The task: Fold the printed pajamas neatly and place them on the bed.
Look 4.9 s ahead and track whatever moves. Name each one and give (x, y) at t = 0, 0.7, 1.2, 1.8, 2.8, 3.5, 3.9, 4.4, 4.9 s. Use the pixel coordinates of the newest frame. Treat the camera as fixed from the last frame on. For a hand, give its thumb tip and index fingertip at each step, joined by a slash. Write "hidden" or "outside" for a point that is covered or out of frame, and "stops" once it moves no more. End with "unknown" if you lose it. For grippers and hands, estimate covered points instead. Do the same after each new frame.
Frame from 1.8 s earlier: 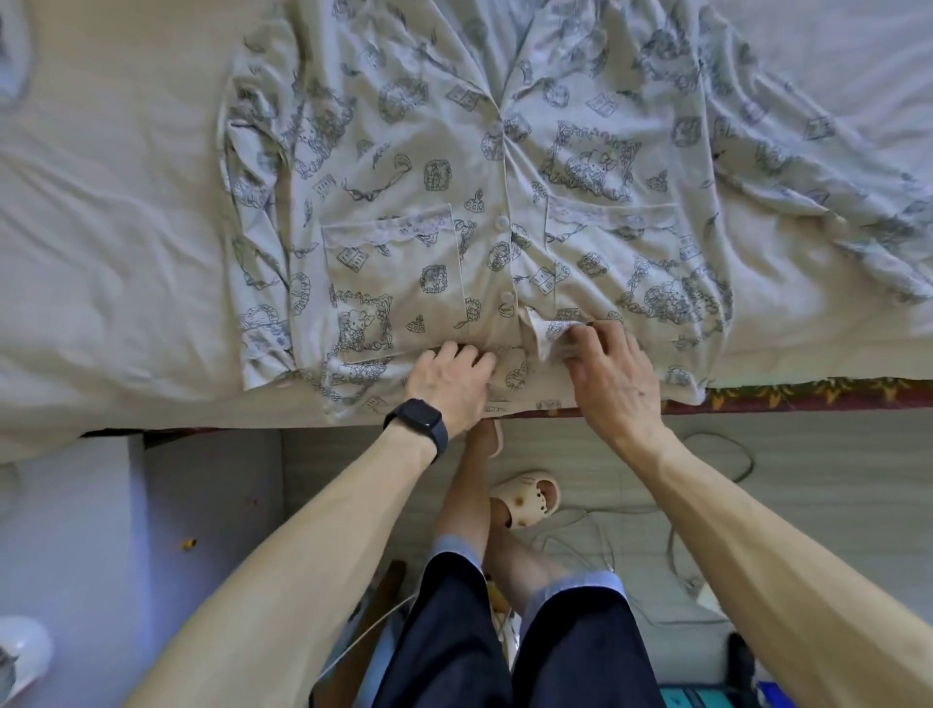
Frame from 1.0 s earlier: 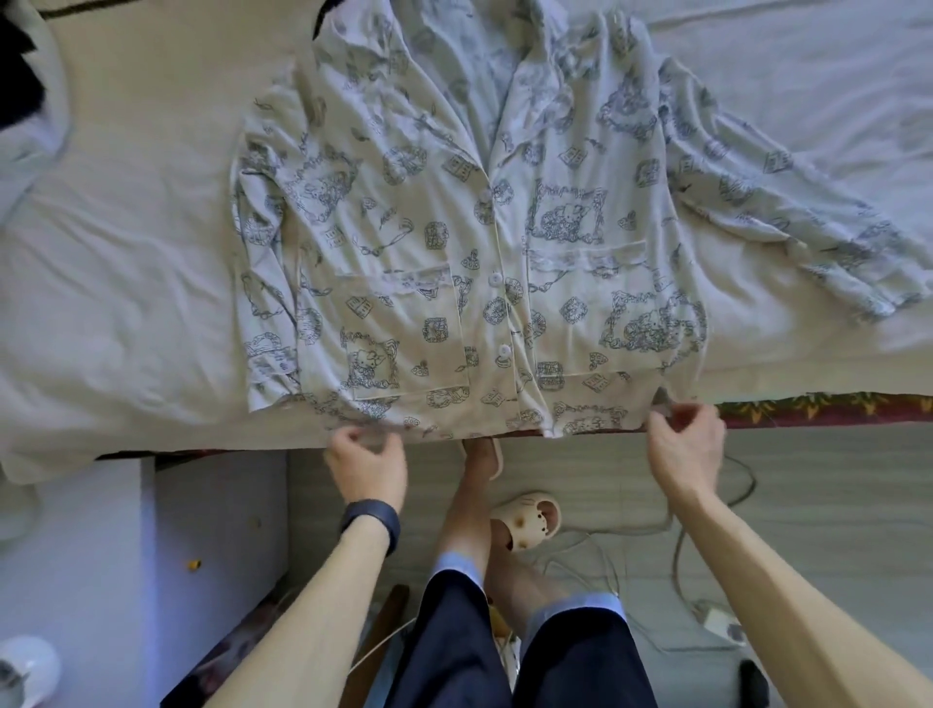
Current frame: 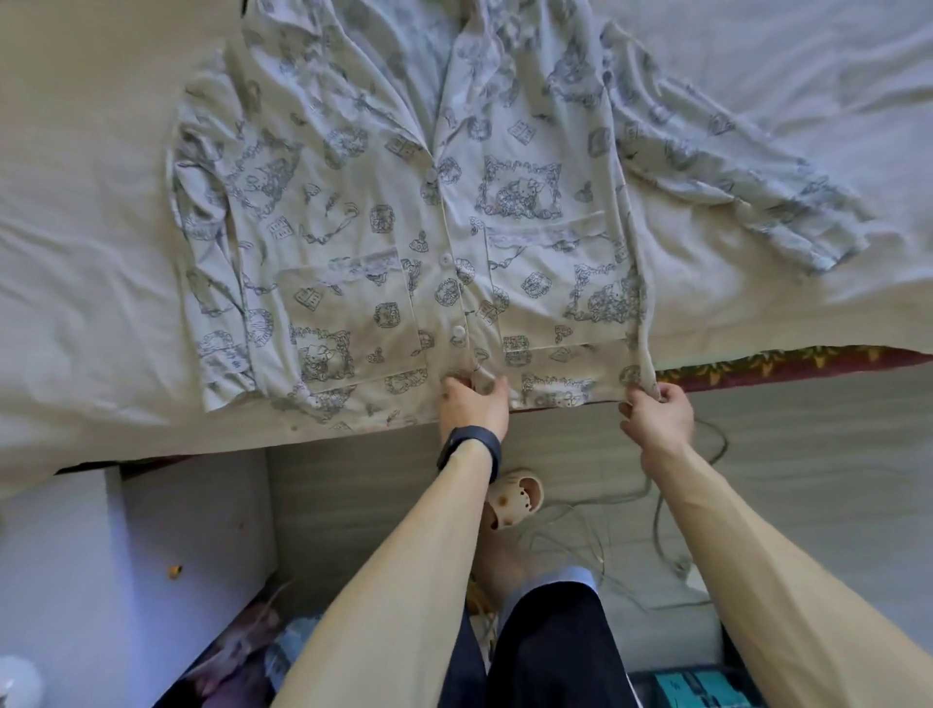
white printed pajama top: (442, 204) (444, 187) (445, 178) (496, 101) (696, 22) (766, 19) outside (740, 9) (741, 11)
left hand: (499, 373)/(472, 386) (553, 248)/(547, 217) (598, 202)/(573, 106) (624, 60)/(615, 51) outside outside outside outside outside
right hand: (633, 389)/(639, 388) (740, 244)/(755, 279) (854, 76)/(856, 92) (878, 9)/(859, 74) (930, 8)/(926, 34) outside outside outside outside

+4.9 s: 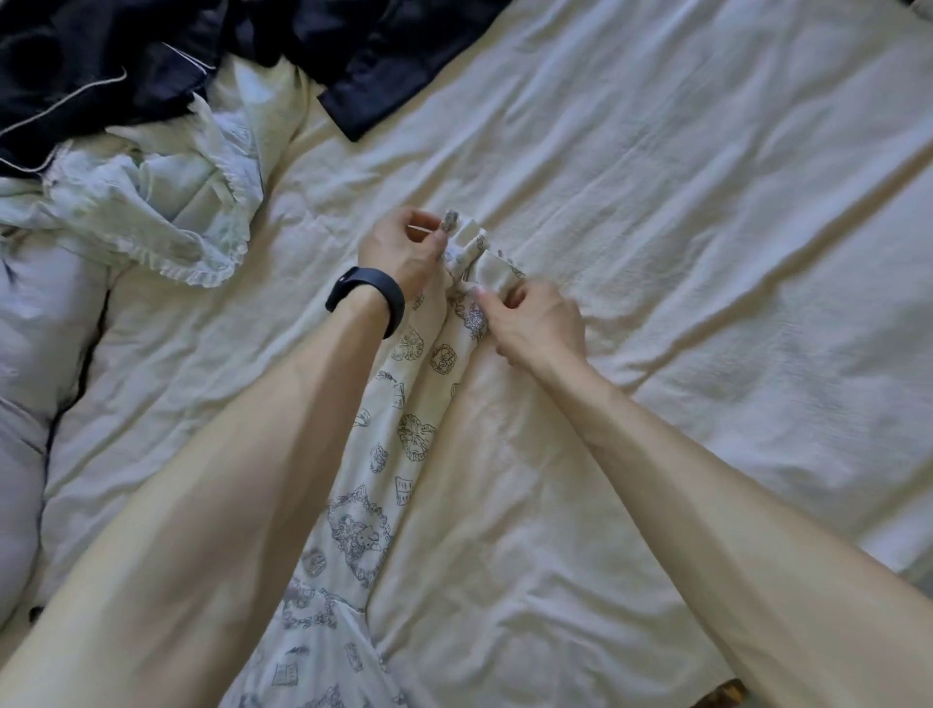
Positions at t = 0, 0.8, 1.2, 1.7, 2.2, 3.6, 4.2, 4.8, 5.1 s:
white printed pajama top: (332, 591) (178, 658) outside outside outside outside outside outside outside
left hand: (441, 229)/(439, 225) (385, 331)/(375, 307) (338, 573)/(291, 547) (338, 570)/(289, 545) outside outside outside outside outside
right hand: (473, 279)/(495, 328) (497, 335)/(518, 327) (344, 522)/(327, 476) (316, 540)/(293, 485) (229, 670)/(233, 595) outside outside outside outside

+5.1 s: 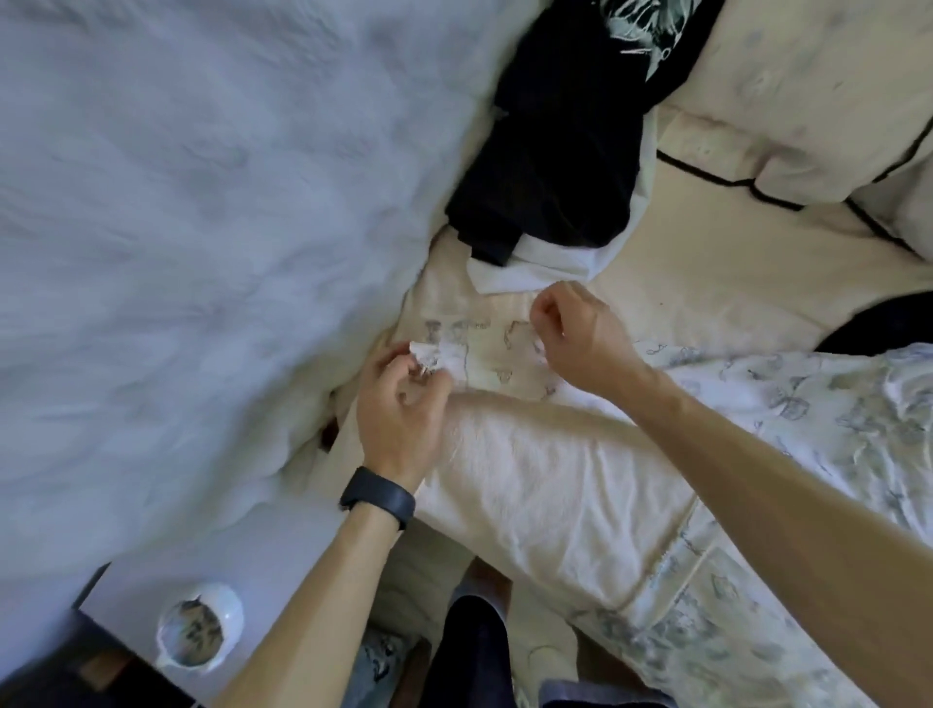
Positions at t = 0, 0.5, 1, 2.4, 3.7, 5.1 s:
white printed pajama top: (816, 453) (780, 441) (886, 520) outside (932, 621) outside
left hand: (445, 371)/(447, 377) (450, 402)/(435, 425) (446, 330)/(406, 318) outside (816, 627)/(819, 576) (781, 494)/(798, 476)
right hand: (546, 312)/(546, 321) (467, 325)/(474, 324) (560, 322)/(566, 294) outside/(930, 563) outside outside/(921, 456)

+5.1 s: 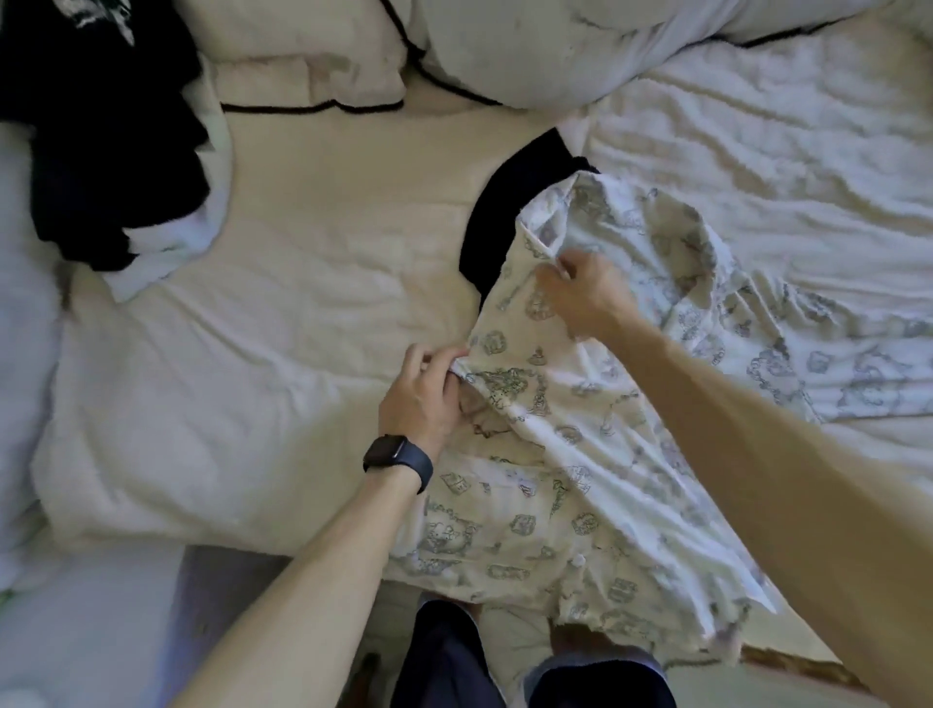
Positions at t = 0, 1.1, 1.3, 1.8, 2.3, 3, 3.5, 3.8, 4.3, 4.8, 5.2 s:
white printed pajama top: (612, 423) (563, 390) (586, 374) (601, 407) (601, 415) (611, 418) (618, 413) (610, 413) (726, 413) (787, 412) (862, 490)
left hand: (446, 372)/(462, 349) (399, 352)/(405, 336) (436, 283)/(422, 281) (477, 246)/(447, 227) (521, 466)/(535, 397) (567, 493)/(594, 418) (592, 440)/(583, 373) (599, 461)/(581, 372) (915, 419)/(932, 366) outside/(924, 370) outside
right hand: (548, 262)/(551, 283) (471, 213)/(480, 215) (506, 294)/(516, 279) (622, 496)/(675, 468) (629, 565)/(649, 575) (689, 508)/(677, 547) (616, 498)/(656, 466) (589, 537)/(626, 478) outside outside outside

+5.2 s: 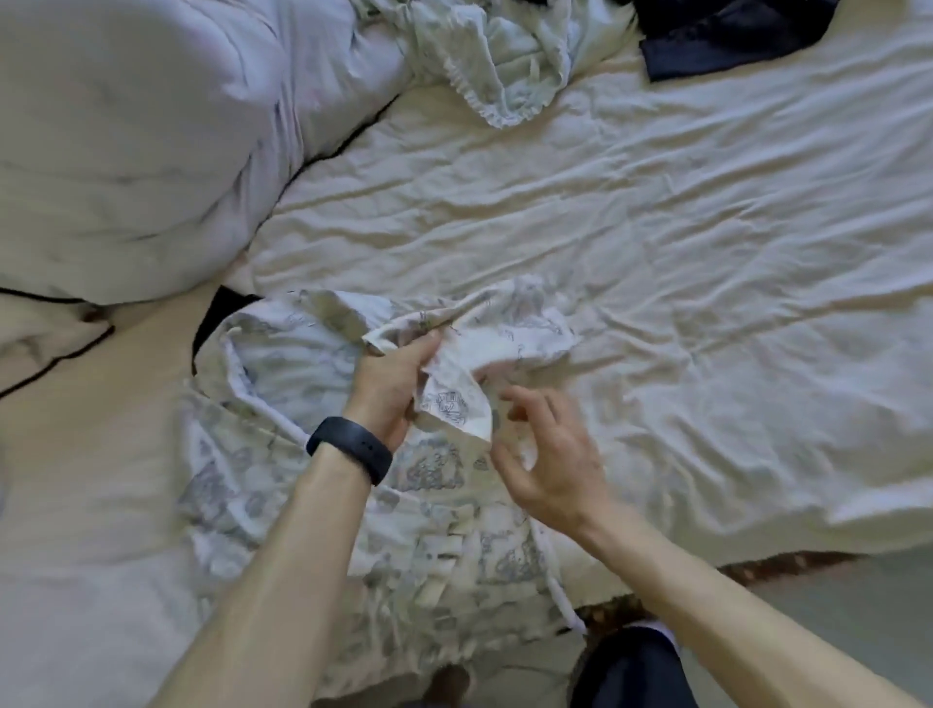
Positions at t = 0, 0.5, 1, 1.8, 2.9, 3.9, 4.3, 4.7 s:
white printed pajama top: (401, 474) (344, 491) (353, 500) (360, 473) (349, 473) (358, 496) (337, 548) (310, 676)
left hand: (440, 339)/(451, 328) (261, 659)/(245, 638) (393, 381)/(381, 358) (424, 296)/(418, 296) (335, 595)/(292, 537) outside outside outside
right hand: (494, 442)/(497, 397) (414, 584)/(437, 533) (455, 407)/(456, 419) (494, 399)/(496, 402) (347, 560)/(372, 491) (544, 630)/(555, 625) (578, 688)/(575, 694) outside

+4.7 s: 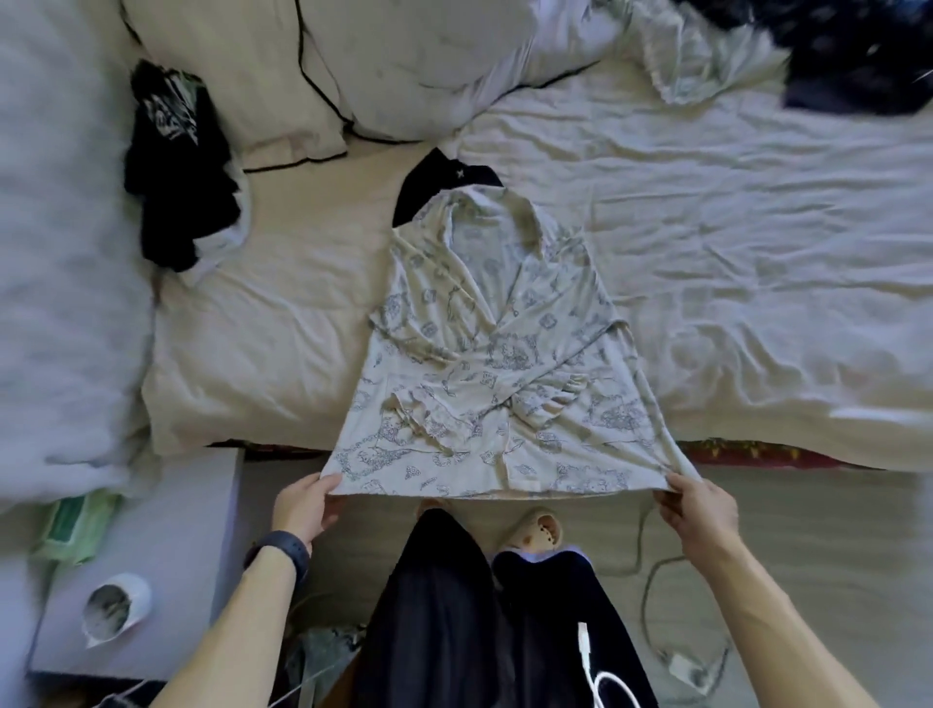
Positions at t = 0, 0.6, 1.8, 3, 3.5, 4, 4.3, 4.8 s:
white printed pajama top: (499, 350) (496, 285) (501, 269) (499, 264) (510, 269) (502, 267) (501, 261) (491, 248)
left hand: (339, 477)/(339, 473) (365, 254)/(369, 254) (466, 259)/(451, 255) (487, 237)/(479, 221) (478, 228)/(478, 223) (488, 239)/(486, 230) (493, 221)/(491, 226) (436, 190)/(432, 187)
right hand: (667, 478)/(668, 476) (629, 271)/(630, 271) (528, 267)/(545, 254) (528, 243)/(542, 226) (583, 226)/(585, 219) (521, 245)/(520, 243) (518, 229)/(514, 231) (522, 196)/(527, 185)

